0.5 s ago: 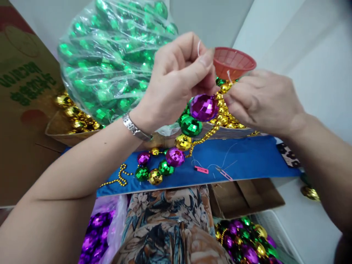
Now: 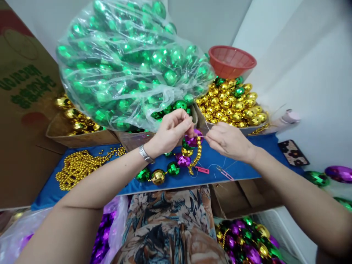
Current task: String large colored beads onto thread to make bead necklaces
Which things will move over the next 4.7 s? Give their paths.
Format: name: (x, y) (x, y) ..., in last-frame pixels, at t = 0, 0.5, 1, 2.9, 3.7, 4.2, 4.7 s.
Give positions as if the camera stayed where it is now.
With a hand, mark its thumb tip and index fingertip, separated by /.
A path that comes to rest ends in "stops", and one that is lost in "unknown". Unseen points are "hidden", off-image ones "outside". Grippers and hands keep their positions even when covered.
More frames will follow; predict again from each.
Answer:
purple, green and gold bead necklace: (176, 158) (183, 162) (179, 162) (173, 166) (172, 167) (168, 168) (169, 168)
left hand: (199, 119)/(189, 126) (199, 125)/(194, 131) (199, 138)/(195, 144) (191, 154)/(188, 158) (188, 158)/(190, 157) (180, 158)/(191, 152) (186, 156)/(188, 158)
right hand: (205, 139)/(210, 143) (206, 145)/(206, 148) (200, 154)/(200, 150) unknown

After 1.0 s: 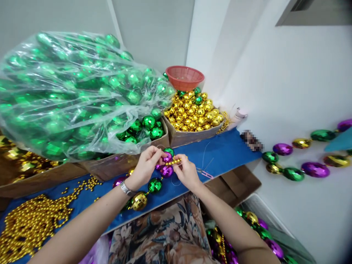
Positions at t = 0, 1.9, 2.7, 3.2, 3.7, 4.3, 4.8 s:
purple, green and gold bead necklace: (151, 178) (146, 184) (144, 186) (142, 187) (142, 188) (145, 187) (146, 185)
left hand: (164, 150)/(163, 156) (163, 166)/(161, 171) (159, 171)/(162, 169) (154, 172)/(163, 164) (158, 170)/(161, 171) (132, 173)/(133, 177) (136, 164)/(135, 171)

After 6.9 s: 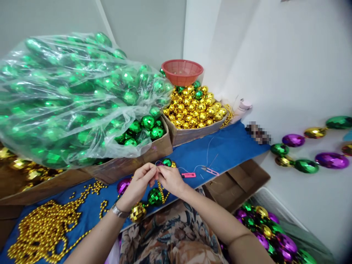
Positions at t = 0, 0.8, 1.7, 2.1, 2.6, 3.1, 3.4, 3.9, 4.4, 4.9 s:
purple, green and gold bead necklace: (146, 191) (148, 189) (142, 189) (152, 186) (154, 182) (153, 182) stops
light pink thread snips: (211, 172) (211, 172) (211, 172) (209, 168) (208, 165) (201, 166) (182, 168) (181, 167) (180, 169) (201, 168)
left hand: (158, 169)/(156, 176) (147, 162)/(147, 166) (167, 170)/(168, 165) (173, 172)/(173, 161) (171, 171)/(168, 159) (177, 177)/(174, 160) (178, 181)/(178, 160) (178, 179)/(178, 158) (181, 180)/(181, 159) (163, 169)/(157, 154)
right hand: (157, 173)/(156, 175) (187, 156)/(187, 161) (164, 162)/(164, 166) (175, 134)/(175, 140) (204, 162)/(204, 160) (202, 166)/(197, 165) (184, 171)/(180, 170) (184, 169)/(181, 169) (182, 172)/(179, 172) (200, 169)/(200, 166)

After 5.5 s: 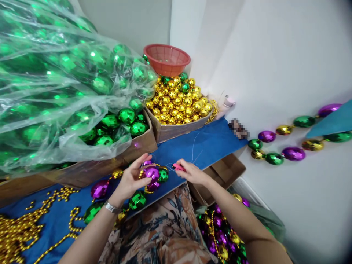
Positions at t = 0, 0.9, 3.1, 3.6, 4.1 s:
purple, green and gold bead necklace: (127, 189) (127, 190) outside (271, 255) (248, 224)
bright pink lighter: (179, 167) (167, 169) (183, 165) stops
left hand: (152, 179)/(148, 155) (160, 188)/(162, 159) unknown
right hand: (176, 172)/(175, 168) (160, 170)/(164, 171) outside outside (259, 221)/(263, 219)

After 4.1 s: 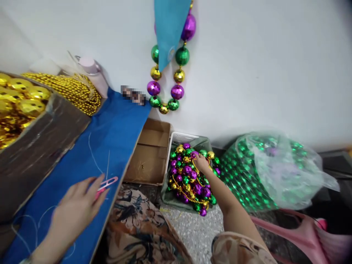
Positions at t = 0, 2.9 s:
left hand: (114, 182)/(114, 166) (143, 138)/(144, 127)
right hand: (194, 160)/(195, 156) (204, 165)/(206, 168)

